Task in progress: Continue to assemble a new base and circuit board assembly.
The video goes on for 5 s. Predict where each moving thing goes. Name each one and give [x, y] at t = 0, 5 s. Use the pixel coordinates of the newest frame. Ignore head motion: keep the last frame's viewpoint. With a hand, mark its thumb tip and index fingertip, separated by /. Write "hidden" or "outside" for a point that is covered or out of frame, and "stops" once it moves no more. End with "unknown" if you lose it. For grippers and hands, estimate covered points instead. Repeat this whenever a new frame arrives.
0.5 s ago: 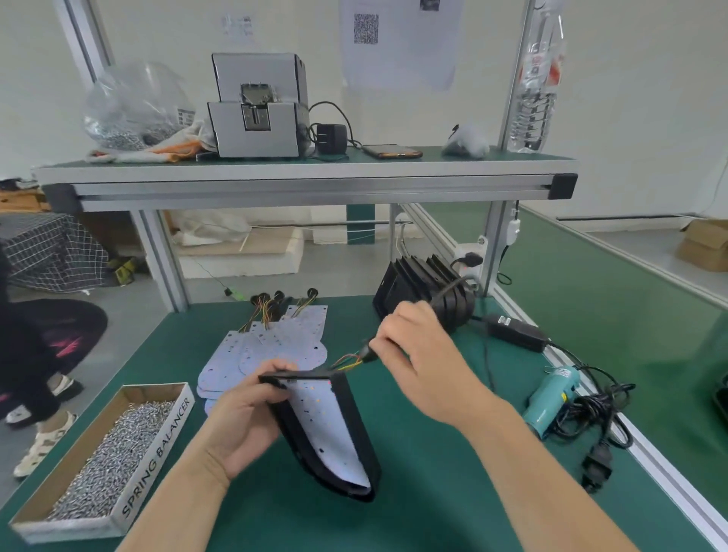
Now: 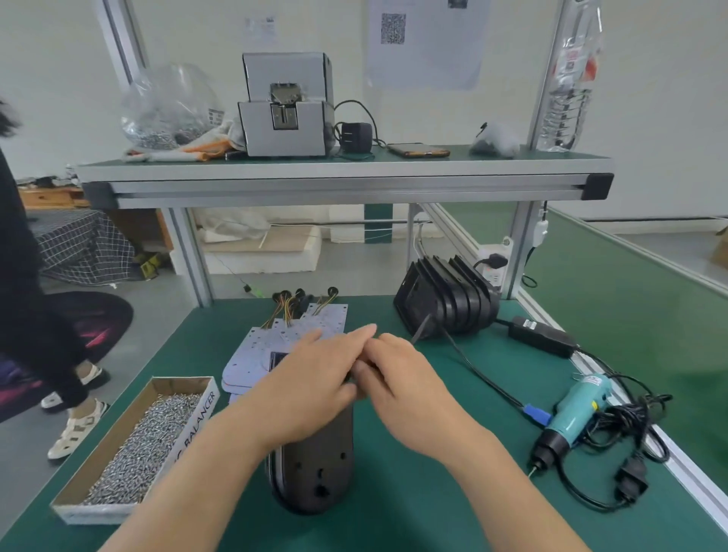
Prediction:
black lamp base with white circuit board and cable: [312, 450] [339, 428]
left hand: [361, 375]/[386, 345] [359, 391]/[354, 392]
right hand: [356, 359]/[363, 377] [359, 367]/[349, 347]

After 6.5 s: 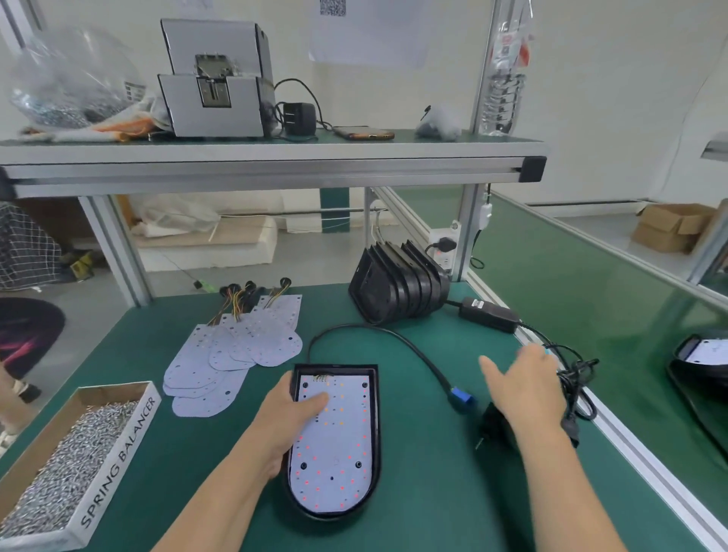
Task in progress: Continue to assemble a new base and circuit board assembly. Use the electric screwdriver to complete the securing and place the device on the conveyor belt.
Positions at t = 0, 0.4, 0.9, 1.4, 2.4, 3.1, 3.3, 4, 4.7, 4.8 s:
black lamp base with white circuit board and cable: [333, 439] [333, 436] [333, 434] [344, 429] stops
teal electric screwdriver: [519, 383] [524, 380] [433, 379] [381, 390] [393, 379] [426, 349] [433, 338] [431, 312] stops
left hand: [327, 397]/[324, 381] [320, 398]/[316, 393] [324, 400]/[316, 388] [264, 355]/[245, 354] [193, 361]/[184, 363] [338, 399]/[342, 401] [344, 384]/[344, 391] [357, 384]/[348, 391] stops
right hand: [480, 358]/[521, 358] [505, 374]/[526, 378] [445, 335]/[436, 343] [372, 360]/[370, 370] [401, 340]/[396, 352] [416, 320]/[411, 326] [424, 310]/[424, 317] [418, 298]/[424, 312] [412, 303]/[417, 317] [416, 302]/[420, 317]

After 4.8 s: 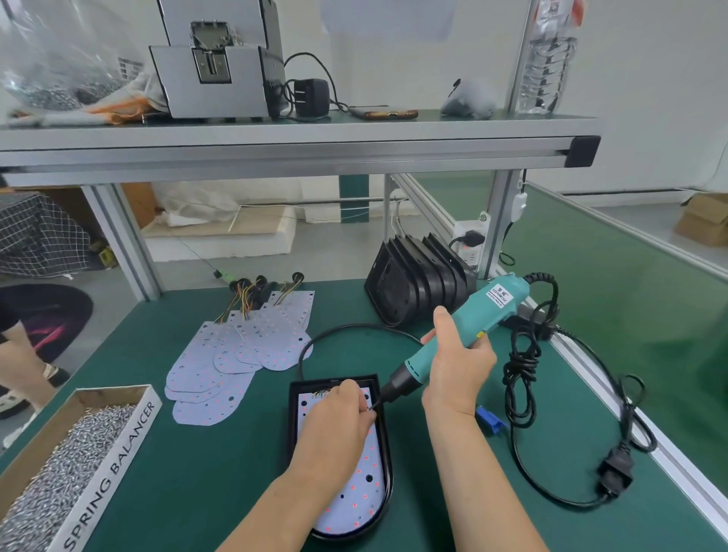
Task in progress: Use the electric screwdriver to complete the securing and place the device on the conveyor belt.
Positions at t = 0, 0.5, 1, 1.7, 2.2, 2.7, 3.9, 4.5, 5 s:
black lamp base with white circuit board and cable: [362, 462] [362, 462] [362, 462] [362, 462] [345, 458] stops
teal electric screwdriver: [460, 333] [457, 334] [443, 323] [458, 322] [439, 314] [423, 314] [473, 345] [500, 402] [511, 411]
left hand: [371, 398]/[360, 404] [372, 400]/[359, 408] [371, 399]/[358, 405] [306, 374]/[277, 375] [341, 419]/[315, 429] [339, 417]/[309, 433] [331, 393]/[313, 425] [285, 448]/[300, 446] [328, 481]/[342, 471]
right hand: [439, 308]/[443, 325] [436, 309]/[440, 325] [417, 302]/[423, 318] [431, 299]/[440, 303] [408, 296]/[417, 306] [392, 300]/[405, 315] [439, 316]/[448, 331] [488, 349]/[491, 374] [497, 354]/[502, 387]

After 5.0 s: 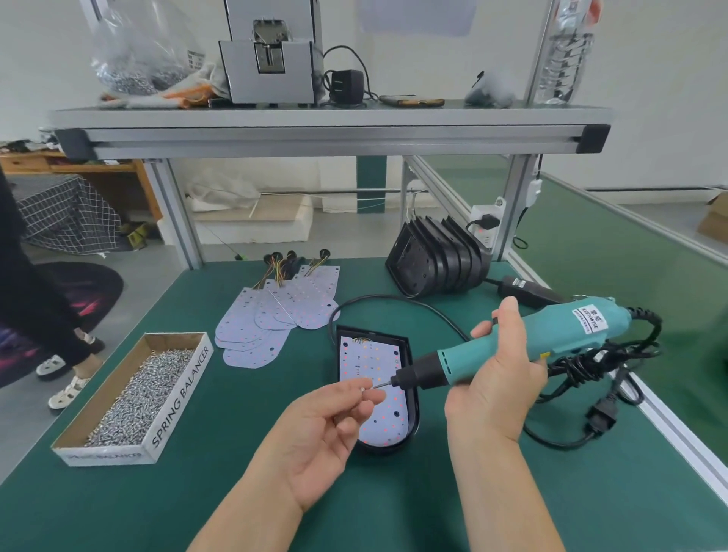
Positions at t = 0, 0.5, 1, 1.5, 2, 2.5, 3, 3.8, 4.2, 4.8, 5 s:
teal electric screwdriver: [515, 343] [518, 345] [520, 348] [516, 345] [515, 347] [513, 324] [454, 331] [435, 325] [434, 327] [441, 334] [442, 332]
left hand: [364, 398]/[375, 392] [380, 406]/[382, 396] [381, 411]/[384, 400] [383, 410]/[391, 404] [383, 403]/[385, 396] [338, 361]/[325, 371] [363, 384]/[348, 391] [361, 386]/[349, 381] [361, 385]/[348, 383] [367, 381]/[351, 391] [359, 381]/[343, 388]
right hand: [506, 298]/[509, 325] [507, 302]/[514, 327] [507, 306]/[513, 328] [501, 307]/[504, 324] [500, 309]/[509, 326] [495, 289]/[504, 304] [422, 306]/[424, 321] [400, 311]/[405, 331] [395, 313]/[403, 334] [407, 315]/[408, 331] [403, 314]/[406, 331]

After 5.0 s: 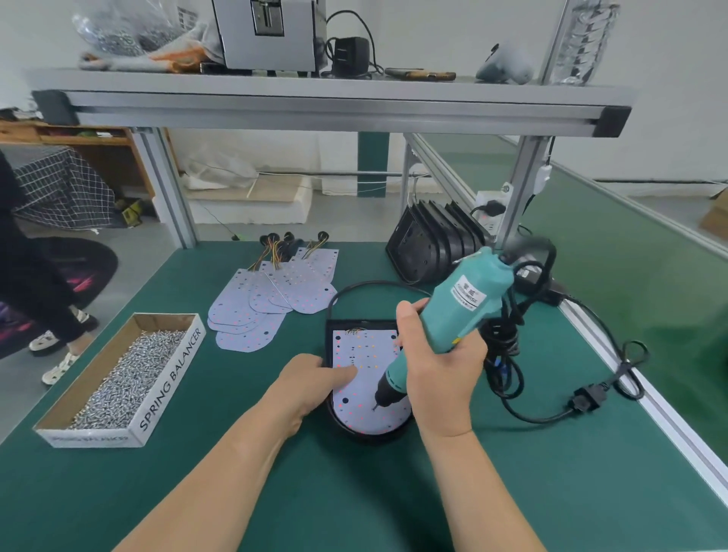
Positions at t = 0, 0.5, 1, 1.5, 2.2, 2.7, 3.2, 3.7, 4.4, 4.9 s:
black lamp base with white circuit board and cable: [369, 378] [383, 400] [383, 400] [383, 400] [383, 400] [383, 400] [383, 400] [383, 400] [374, 396] [369, 395]
teal electric screwdriver: [446, 322] [481, 309] [504, 293] [518, 297] [520, 297] [520, 302] [522, 306] [525, 305] [482, 273] [415, 258]
left hand: [356, 369]/[338, 376] [295, 364]/[305, 347] [331, 320]/[355, 354] [370, 372]/[368, 376] [382, 364]/[365, 366] [384, 367]/[366, 371] [383, 386]/[366, 384] [374, 389]/[368, 388] [366, 364]/[333, 373] [367, 371]/[361, 376]
right hand: [405, 302]/[407, 320] [459, 270]/[454, 292] [491, 255]/[494, 275] [501, 261]/[503, 282] [488, 263]/[485, 278] [491, 268]/[487, 286] [494, 273]/[492, 290] [494, 277]/[490, 302] [454, 253]/[458, 275] [390, 248]/[393, 271]

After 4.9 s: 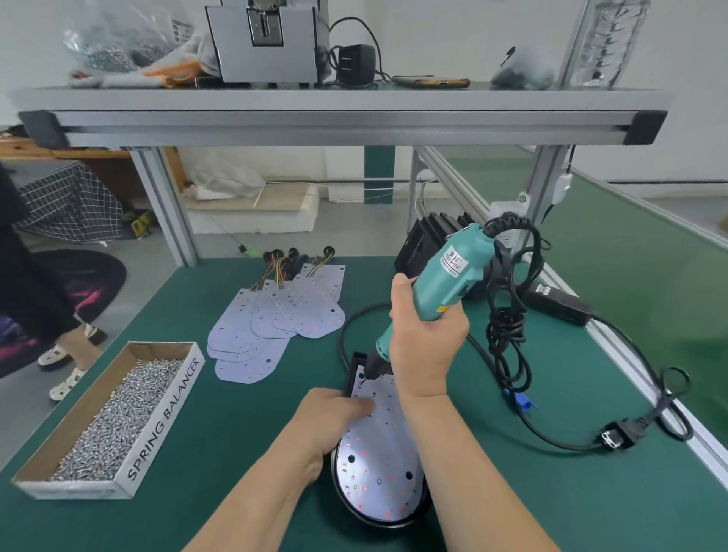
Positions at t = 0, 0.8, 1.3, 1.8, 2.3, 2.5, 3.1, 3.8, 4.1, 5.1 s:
black lamp base with white circuit board and cable: [380, 442] [378, 443] [386, 440] [387, 444] [399, 427] [439, 436] [703, 325] hidden hidden outside
teal electric screwdriver: [432, 296] [420, 298] [630, 338] [606, 380] [589, 409] stops
left hand: [377, 410]/[371, 413] [375, 414]/[374, 418] [375, 412]/[363, 420] [371, 399]/[367, 414] [370, 387]/[373, 401] [401, 374]/[408, 419] [402, 388]/[422, 432] unknown
right hand: [402, 275]/[405, 299] [385, 281]/[396, 309] [599, 291]/[618, 307] [541, 367]/[576, 347] [443, 400]/[446, 402] [463, 393]/[483, 409] [727, 329]/outside unknown

